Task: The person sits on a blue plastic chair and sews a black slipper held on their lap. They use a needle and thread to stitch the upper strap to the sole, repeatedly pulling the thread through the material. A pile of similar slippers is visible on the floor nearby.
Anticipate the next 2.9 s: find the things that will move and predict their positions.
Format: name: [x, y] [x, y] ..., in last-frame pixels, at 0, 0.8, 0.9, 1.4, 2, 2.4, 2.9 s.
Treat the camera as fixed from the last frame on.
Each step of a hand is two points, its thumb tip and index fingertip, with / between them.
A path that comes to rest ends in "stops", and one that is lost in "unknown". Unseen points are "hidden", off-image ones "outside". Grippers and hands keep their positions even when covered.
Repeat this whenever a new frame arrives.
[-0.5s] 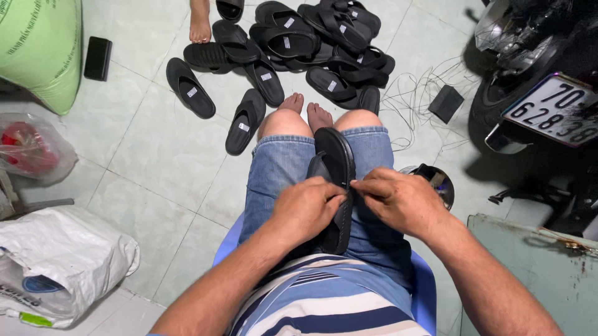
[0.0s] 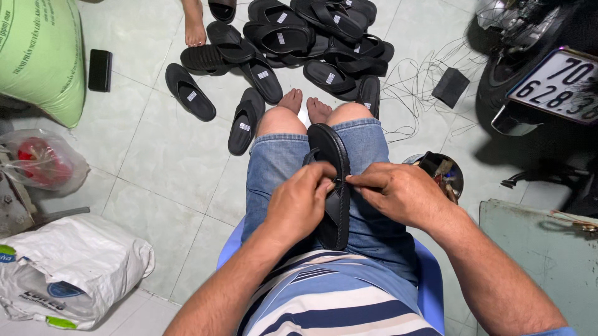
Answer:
stitching awl: [355, 183] [372, 186] [371, 192] [366, 188] [349, 184] [526, 123] [370, 177]
black sewing thread: hidden hidden hidden [339, 182] [328, 183] [340, 179] [349, 169]
left hand: [332, 185]/[334, 171] [331, 198]/[333, 171] [336, 196]/[336, 171] [334, 187]/[337, 169] [321, 186]/[319, 167] [315, 195]/[314, 202] [308, 201]/[320, 194]
right hand: [359, 188]/[348, 182] [353, 195]/[351, 187] [352, 198]/[350, 192] [346, 194]/[345, 177] [333, 187]/[331, 181] [508, 107]/[498, 105] [350, 179]/[348, 178]

